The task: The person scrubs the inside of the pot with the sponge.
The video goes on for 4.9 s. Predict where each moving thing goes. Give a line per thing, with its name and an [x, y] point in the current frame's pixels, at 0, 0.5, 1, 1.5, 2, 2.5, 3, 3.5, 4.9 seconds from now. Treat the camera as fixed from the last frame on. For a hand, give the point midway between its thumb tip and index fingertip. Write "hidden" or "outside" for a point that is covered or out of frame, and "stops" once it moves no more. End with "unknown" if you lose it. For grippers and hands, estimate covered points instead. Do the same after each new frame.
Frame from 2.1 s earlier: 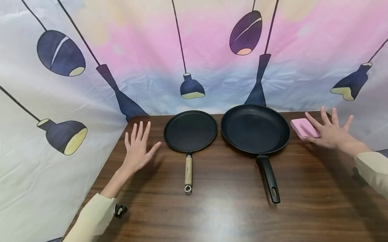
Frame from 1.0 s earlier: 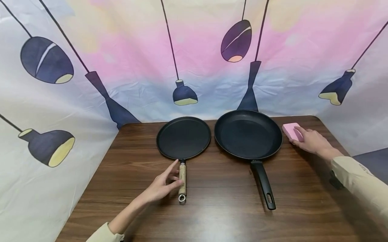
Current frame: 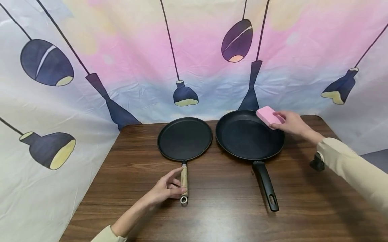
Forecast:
pink sponge: [269, 117] [239, 116] [201, 135] [194, 137] [191, 145] [183, 150] [176, 151] [171, 145] [185, 124]
right hand: [269, 119] [237, 118] [200, 136] [193, 138] [191, 146] [183, 152] [176, 154] [170, 147] [184, 125]

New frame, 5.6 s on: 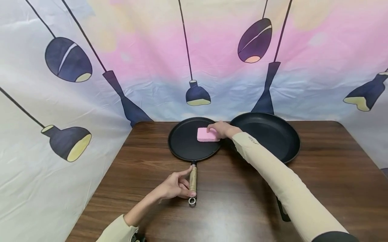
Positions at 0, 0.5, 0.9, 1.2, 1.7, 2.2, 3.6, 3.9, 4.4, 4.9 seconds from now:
pink sponge: [208, 134] [204, 144] [195, 152] [189, 151] [179, 139] [192, 126] [198, 148] [189, 151] [180, 143] [185, 129]
right hand: [208, 136] [204, 146] [194, 153] [188, 153] [179, 139] [191, 128] [197, 151] [187, 154] [179, 145] [184, 131]

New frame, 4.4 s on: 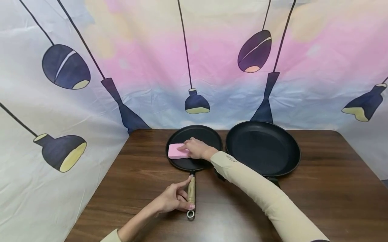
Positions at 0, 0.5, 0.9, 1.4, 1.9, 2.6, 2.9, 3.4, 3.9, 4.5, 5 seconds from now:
pink sponge: [179, 151] [184, 136] [194, 132] [203, 137] [206, 147] [190, 159] [185, 158] [178, 148] [183, 138] [186, 156] [187, 149]
right hand: [177, 152] [182, 139] [193, 133] [202, 140] [205, 150] [189, 162] [184, 161] [178, 150] [182, 139] [186, 157] [187, 149]

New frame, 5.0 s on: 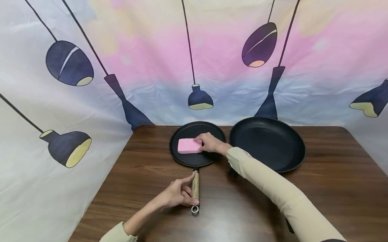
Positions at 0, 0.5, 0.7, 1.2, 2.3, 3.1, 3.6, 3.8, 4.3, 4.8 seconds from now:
pink sponge: [190, 146] [193, 131] [193, 132] [193, 147] [197, 129] [199, 156] [201, 132] [201, 130] [206, 143] [205, 149]
right hand: [190, 146] [193, 131] [193, 132] [194, 147] [199, 131] [201, 155] [203, 134] [203, 131] [207, 144] [206, 149]

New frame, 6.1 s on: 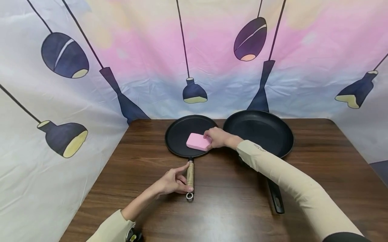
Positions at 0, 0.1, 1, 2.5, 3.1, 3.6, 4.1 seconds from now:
pink sponge: [199, 142] [194, 144] [179, 129] [194, 145] [196, 124] [193, 145] hidden
right hand: [199, 144] [195, 146] [180, 131] [193, 149] [193, 128] [193, 146] unknown

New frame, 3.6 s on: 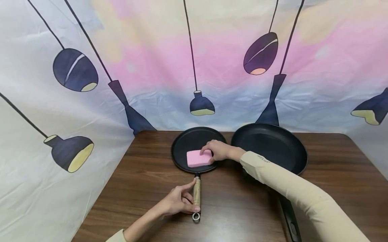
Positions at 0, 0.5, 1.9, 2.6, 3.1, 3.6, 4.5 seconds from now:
pink sponge: [199, 158] hidden [208, 152] [182, 147] [202, 135] [214, 130] [253, 140]
left hand: [193, 193] [193, 194] [193, 192] [193, 192] [193, 192] [190, 186] [269, 206]

